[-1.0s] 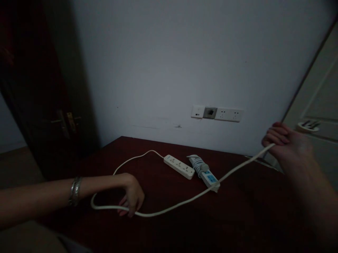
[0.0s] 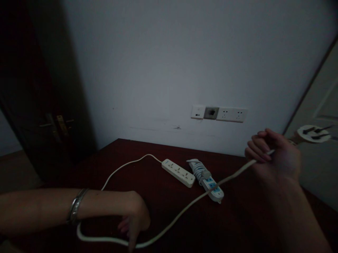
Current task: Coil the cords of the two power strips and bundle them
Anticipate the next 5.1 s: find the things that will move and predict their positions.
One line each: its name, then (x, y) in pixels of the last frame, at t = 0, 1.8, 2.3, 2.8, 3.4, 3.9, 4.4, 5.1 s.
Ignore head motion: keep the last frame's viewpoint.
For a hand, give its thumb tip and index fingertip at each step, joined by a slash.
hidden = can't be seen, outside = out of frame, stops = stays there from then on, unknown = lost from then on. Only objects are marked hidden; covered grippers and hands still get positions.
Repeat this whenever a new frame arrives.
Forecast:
white power strip cord with plug: (148, 243) (161, 165) (185, 207) (180, 185) (169, 171) (172, 173) (170, 171) (181, 189)
right hand: (264, 133)/(265, 138) (245, 137)/(242, 152) (197, 147)/(195, 159) (205, 148)/(204, 161) (204, 152)/(202, 154) (205, 151)/(202, 148) (205, 148)/(205, 147) (206, 146)/(207, 158)

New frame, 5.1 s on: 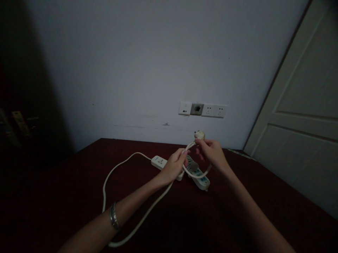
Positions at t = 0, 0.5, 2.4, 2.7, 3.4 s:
white power strip cord with plug: (172, 183) (176, 193) (202, 179) (192, 197) (168, 168)
right hand: (195, 139)/(196, 151) (197, 138)/(201, 148) (207, 127)/(206, 129) (219, 122)/(216, 124) (212, 125)/(206, 127)

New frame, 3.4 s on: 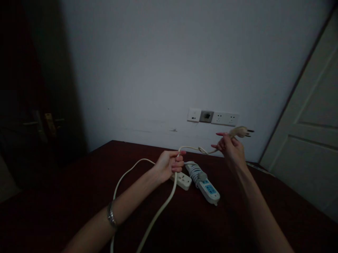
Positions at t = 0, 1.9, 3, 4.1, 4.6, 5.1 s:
white power strip cord with plug: (176, 176) (175, 123) (173, 150) (171, 159) (178, 161) (176, 165)
left hand: (181, 154)/(185, 153) (132, 136)/(134, 140) (170, 114)/(171, 113) (153, 138)/(158, 134) (171, 146)/(169, 149) (179, 172)/(182, 155)

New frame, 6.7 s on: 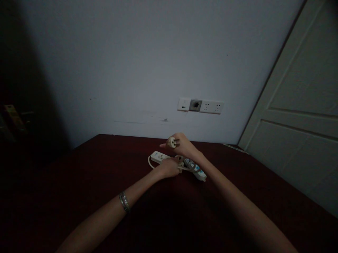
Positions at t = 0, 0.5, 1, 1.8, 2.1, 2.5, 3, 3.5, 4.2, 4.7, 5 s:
white power strip cord with plug: (178, 163) (172, 144) (167, 145) (166, 144) (168, 147) (165, 153) (159, 157) (163, 161) (163, 159) (166, 160) (168, 158)
left hand: (179, 169)/(182, 167) (174, 151)/(174, 153) (174, 148)/(176, 143) (177, 153)/(175, 146) (175, 158)/(175, 148) (160, 140)/(157, 132) (162, 157)/(164, 151) (169, 156)/(169, 149) (168, 146)/(170, 144) (169, 144)/(171, 145) (169, 142)/(170, 143)
right hand: (162, 146)/(172, 150) (174, 154)/(171, 151) (176, 141)/(175, 144) (177, 145)/(177, 145) (176, 146)/(178, 146) (173, 146)/(174, 145) (170, 148)/(174, 143) (171, 149)/(172, 143) (172, 153)/(169, 145) (174, 154)/(169, 143) (177, 153)/(170, 141)

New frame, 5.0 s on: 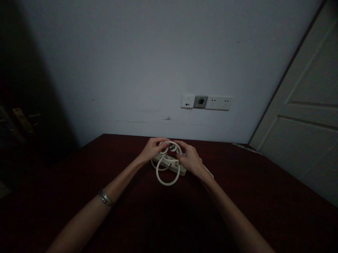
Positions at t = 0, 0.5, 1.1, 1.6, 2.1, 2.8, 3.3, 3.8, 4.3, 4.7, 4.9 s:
white power strip cord with plug: (168, 161) (165, 163) (171, 156) (171, 146) (171, 143) (178, 149) (175, 151) (165, 156) (161, 156) stops
left hand: (170, 144)/(172, 144) (169, 144)/(169, 145) (161, 139)/(169, 139) (182, 161)/(181, 150) (177, 151)/(175, 157) (181, 162)/(178, 161) (162, 154)/(164, 148) (170, 160)/(178, 148) (173, 159)/(175, 157) (173, 160)/(173, 159) (170, 156)/(170, 154)
right hand: (179, 155)/(171, 142) (173, 155)/(169, 142) (183, 143)/(187, 139) (186, 142)/(192, 141) (182, 140)/(186, 140) (186, 135)/(190, 132) (192, 136)/(200, 131) (174, 135)/(182, 128) (169, 135)/(173, 130) (176, 132)/(177, 125) (179, 131)/(182, 123)

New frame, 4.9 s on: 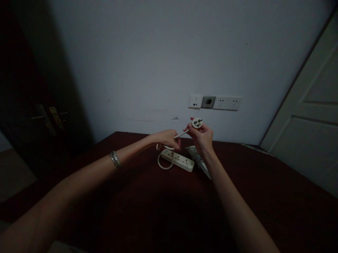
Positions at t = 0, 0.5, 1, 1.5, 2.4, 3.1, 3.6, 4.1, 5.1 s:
white power strip cord with plug: (169, 148) (171, 145) (171, 147) (173, 149) (172, 156) (182, 149) (200, 161) (207, 168) (218, 179)
left hand: (179, 150)/(178, 149) (176, 145)/(177, 141) (173, 148)/(174, 144) (175, 148)/(177, 146) (180, 161)/(184, 147) (180, 147)/(185, 144) (195, 169)/(188, 183) (197, 188)/(191, 203) (207, 221)/(204, 233)
right hand: (188, 126)/(190, 120) (191, 128)/(190, 126) (185, 134)/(188, 138) (189, 139)/(192, 143) (198, 126)/(203, 129) (213, 128)/(220, 131) (225, 130)/(231, 132) unknown

